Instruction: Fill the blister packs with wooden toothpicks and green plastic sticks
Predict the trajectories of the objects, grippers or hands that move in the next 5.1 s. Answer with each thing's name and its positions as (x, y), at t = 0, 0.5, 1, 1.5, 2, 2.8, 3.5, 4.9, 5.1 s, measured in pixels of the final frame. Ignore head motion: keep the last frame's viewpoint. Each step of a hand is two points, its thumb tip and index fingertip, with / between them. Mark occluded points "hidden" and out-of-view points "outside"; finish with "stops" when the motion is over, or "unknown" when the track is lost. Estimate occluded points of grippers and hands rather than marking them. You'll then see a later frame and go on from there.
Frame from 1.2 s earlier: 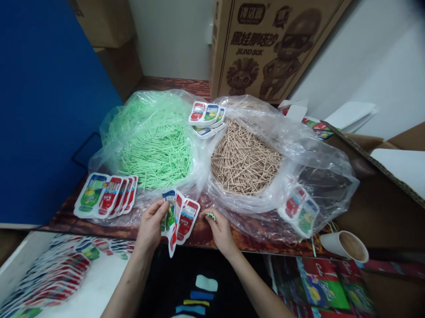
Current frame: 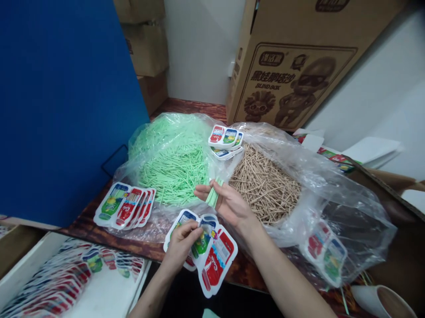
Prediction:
green and red soda-print pack: (212, 251) (230, 244) (226, 251) (226, 254) (228, 248) (217, 239) (212, 239) (204, 240) (201, 238)
bunch of green plastic sticks: (214, 193) (224, 221) hidden hidden hidden hidden hidden hidden hidden
left hand: (203, 230)/(203, 235) (214, 229)/(216, 227) (217, 245)/(216, 242) (221, 246)/(220, 252) (233, 250)/(226, 249) (222, 238)/(217, 241) (217, 239)/(212, 241) (209, 239)/(206, 237) (207, 237)/(203, 235)
right hand: (212, 181)/(212, 186) (232, 224)/(223, 207) (226, 237)/(217, 240) (237, 236)/(243, 250) (233, 237)/(243, 254) (242, 199)/(251, 198) (256, 193)/(255, 193) (270, 192)/(277, 196) (270, 198)/(277, 200)

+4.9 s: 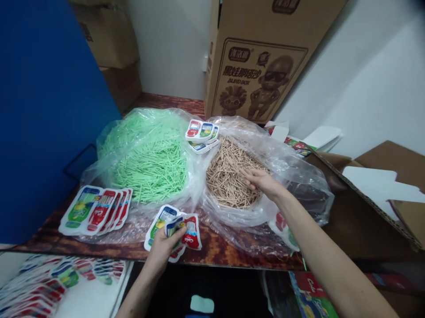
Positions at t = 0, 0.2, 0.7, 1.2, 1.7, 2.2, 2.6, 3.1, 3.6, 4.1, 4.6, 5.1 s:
green and red soda-print pack: (183, 231) (181, 229) (178, 226) (180, 223) (172, 218) (171, 220) (171, 221) (170, 222) (171, 222) (179, 224) (183, 227) (187, 229)
bunch of wooden toothpicks: (246, 175) (244, 181) (239, 179) (240, 172) (216, 210) (211, 228) (210, 230) (211, 231) (210, 231) (211, 232) (232, 201) (221, 191)
left hand: (188, 228)/(186, 228) (185, 227)/(183, 226) (182, 225)/(180, 222) (183, 221)/(180, 220) (178, 214)/(174, 212) (177, 218)/(173, 215) (176, 219)/(173, 215) (175, 220)/(172, 216) (176, 221)/(173, 216) (182, 225)/(180, 222) (187, 229)/(186, 226) (192, 230)/(191, 228)
right hand: (242, 178)/(248, 181) (242, 184)/(248, 185) (237, 184)/(239, 183) (233, 172)/(237, 173) (209, 214)/(207, 207) (207, 229)/(202, 231) (206, 230)/(201, 233) (206, 230)/(201, 234) (206, 230)/(201, 233) (206, 230)/(201, 233) (229, 202)/(226, 203) (224, 200)/(219, 202)

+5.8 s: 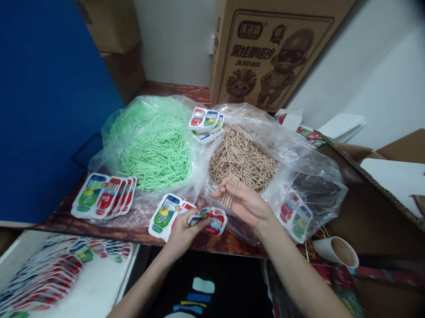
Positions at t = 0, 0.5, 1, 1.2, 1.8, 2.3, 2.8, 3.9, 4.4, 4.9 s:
green and red soda-print pack: (207, 220) (205, 220) (198, 215) (198, 215) (142, 215) (100, 198) (102, 197) (97, 198) stops
bunch of wooden toothpicks: (229, 191) (226, 202) (210, 209) (207, 212) hidden hidden hidden hidden hidden hidden
left hand: (210, 220)/(209, 221) (205, 219)/(203, 221) (199, 217)/(198, 220) (197, 216)/(199, 218) (145, 211)/(144, 212) (98, 187)/(83, 179) (89, 189)/(78, 182) (121, 199)/(124, 192) unknown
right hand: (225, 185)/(225, 184) (227, 195)/(227, 197) (207, 218)/(203, 201) (215, 212)/(210, 201) (208, 210)/(203, 202) (186, 215)/(183, 219) (178, 175)/(180, 170) (175, 154)/(174, 152) (178, 148)/(180, 146) unknown

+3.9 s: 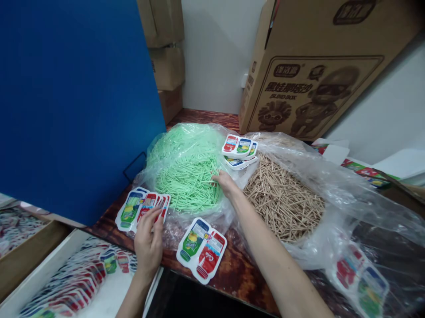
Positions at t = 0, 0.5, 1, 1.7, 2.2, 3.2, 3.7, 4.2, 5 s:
green and red soda-print pack: (201, 250) (201, 250) (201, 250) (201, 250) (201, 250) (206, 253) (204, 247) (200, 247) (195, 240)
bunch of green plastic sticks: hidden hidden hidden (214, 193) (215, 196) (237, 247) (243, 245) (246, 247) (245, 248)
right hand: (209, 178)/(208, 176) (212, 172)/(216, 171) unknown

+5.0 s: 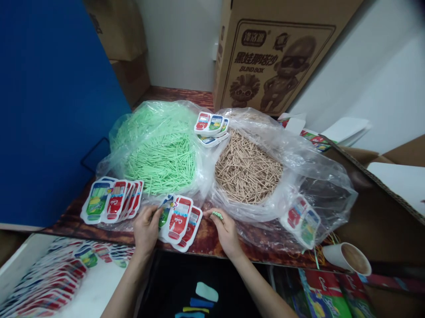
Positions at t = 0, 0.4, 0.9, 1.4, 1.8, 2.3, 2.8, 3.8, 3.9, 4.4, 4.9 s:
green and red soda-print pack: (173, 217) (175, 220) (177, 219) (177, 220) (174, 220) (176, 216) (187, 217) (192, 220) (190, 220) (186, 221) (184, 222)
bunch of green plastic sticks: (217, 215) (216, 217) (217, 218) (209, 207) (184, 157) (204, 178) (223, 194) (226, 202) (224, 201) (210, 185) (187, 161)
left hand: (161, 210)/(161, 211) (163, 211)/(165, 211) (166, 210)/(167, 210) (165, 211)/(166, 212) (162, 211)/(164, 212) (166, 209)/(167, 210) (174, 209)/(174, 210) (178, 210)/(179, 211) (179, 210)/(179, 211) (174, 212)/(175, 212) (173, 211)/(175, 213)
right hand: (212, 215)/(206, 215) (211, 217)/(204, 217) (212, 217)/(205, 218) (205, 207)/(200, 206) (179, 158)/(180, 160) (197, 178)/(190, 179) (215, 194)/(207, 192) (217, 203)/(210, 202) (217, 202)/(210, 202) (204, 187)/(201, 185) (184, 162)/(188, 164)

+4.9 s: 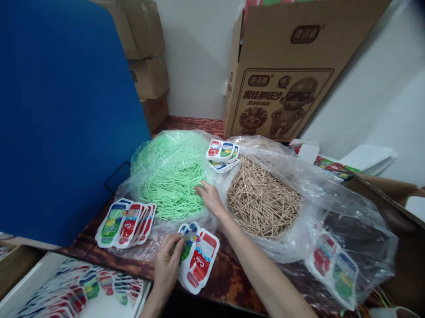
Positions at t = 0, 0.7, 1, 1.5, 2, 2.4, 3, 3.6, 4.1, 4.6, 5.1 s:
green and red soda-print pack: (195, 254) (211, 262) (218, 262) (227, 258) (226, 264) (227, 257) (226, 262) (206, 256) (205, 255) (203, 254) (203, 250)
bunch of green plastic sticks: (199, 187) (224, 221) (222, 230) hidden hidden hidden hidden hidden hidden hidden hidden
left hand: (184, 241)/(185, 242) (206, 244)/(206, 243) (208, 241)/(208, 239) (213, 246)/(211, 239) (226, 263)/(219, 267) (226, 255)/(223, 261) (232, 260)/(229, 261) (210, 253)/(205, 258) (209, 254)/(204, 258) (208, 252)/(201, 256) (208, 249)/(202, 252)
right hand: (196, 188)/(200, 190) (223, 210)/(220, 213) (226, 237)/(218, 220) (233, 249)/(220, 235) (233, 256)/(220, 250) (237, 249)/(237, 256) (234, 249)/(244, 265) (249, 200)/(245, 202) (240, 208)/(239, 195) (244, 208)/(239, 203) (259, 184)/(257, 185)

